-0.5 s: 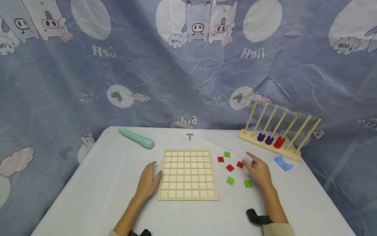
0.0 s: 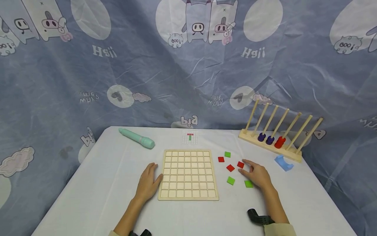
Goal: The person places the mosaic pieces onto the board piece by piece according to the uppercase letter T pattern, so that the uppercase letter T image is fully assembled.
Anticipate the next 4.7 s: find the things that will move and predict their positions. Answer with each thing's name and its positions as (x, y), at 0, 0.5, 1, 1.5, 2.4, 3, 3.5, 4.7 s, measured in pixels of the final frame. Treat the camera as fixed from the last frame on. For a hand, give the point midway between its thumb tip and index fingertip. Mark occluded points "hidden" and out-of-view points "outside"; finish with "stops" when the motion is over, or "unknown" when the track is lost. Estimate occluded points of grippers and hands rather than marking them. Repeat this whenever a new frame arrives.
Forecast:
red square mosaic tile: (240, 165) (240, 165) (241, 165) (227, 163) (195, 159) stops
right hand: (245, 166) (246, 167) (247, 167) (231, 164) (199, 160) (198, 159) (198, 159) (229, 158)

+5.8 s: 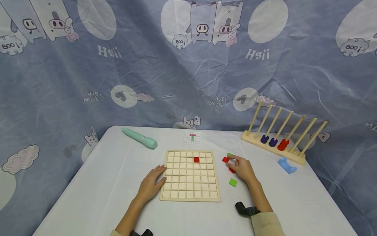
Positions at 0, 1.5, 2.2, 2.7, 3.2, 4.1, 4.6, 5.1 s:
red square mosaic tile: (226, 160) (224, 162) (224, 162) (212, 164) (195, 163) (190, 160) stops
right hand: (231, 161) (229, 163) (229, 163) (216, 164) (199, 163) (194, 159) (194, 159) (199, 161)

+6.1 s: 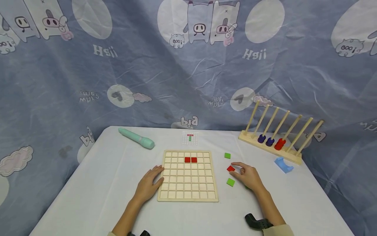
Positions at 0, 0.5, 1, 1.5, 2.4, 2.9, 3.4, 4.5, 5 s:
red square mosaic tile: (230, 168) (230, 169) (231, 169) (231, 169) (231, 169) (225, 169) (207, 169) (183, 161) (180, 159)
right hand: (234, 169) (235, 169) (235, 169) (235, 170) (237, 170) (230, 170) (212, 169) (188, 160) (185, 159)

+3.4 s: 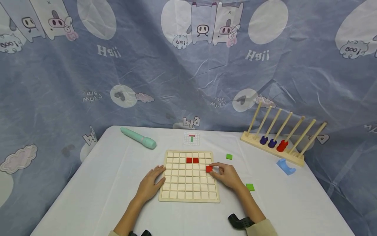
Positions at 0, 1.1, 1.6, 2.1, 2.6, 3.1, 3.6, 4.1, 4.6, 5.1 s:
red square mosaic tile: (209, 169) (185, 161) stops
right hand: (214, 170) (189, 160) (187, 159) (187, 160) (187, 160) (187, 160) (192, 160) (218, 156) (235, 156) (234, 157)

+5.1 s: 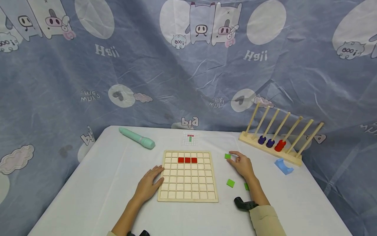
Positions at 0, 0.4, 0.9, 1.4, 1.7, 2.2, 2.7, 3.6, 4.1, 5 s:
green square mosaic tile: (227, 156) (228, 157) (228, 157) (227, 158) (223, 159) (210, 163) (192, 165) (187, 165) stops
right hand: (232, 156) (232, 157) (232, 158) (232, 159) (228, 160) (214, 163) (196, 166) (191, 165) stops

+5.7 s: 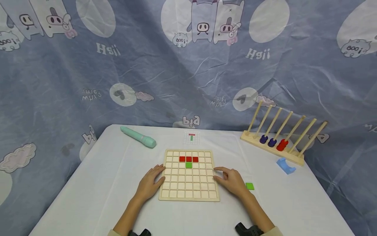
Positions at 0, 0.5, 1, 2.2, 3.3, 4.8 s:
green square mosaic tile: (232, 182) (232, 182) (232, 182) (232, 182) (232, 181) (192, 172)
right hand: (217, 174) (237, 179) (238, 181) (237, 183) (237, 182) (196, 173)

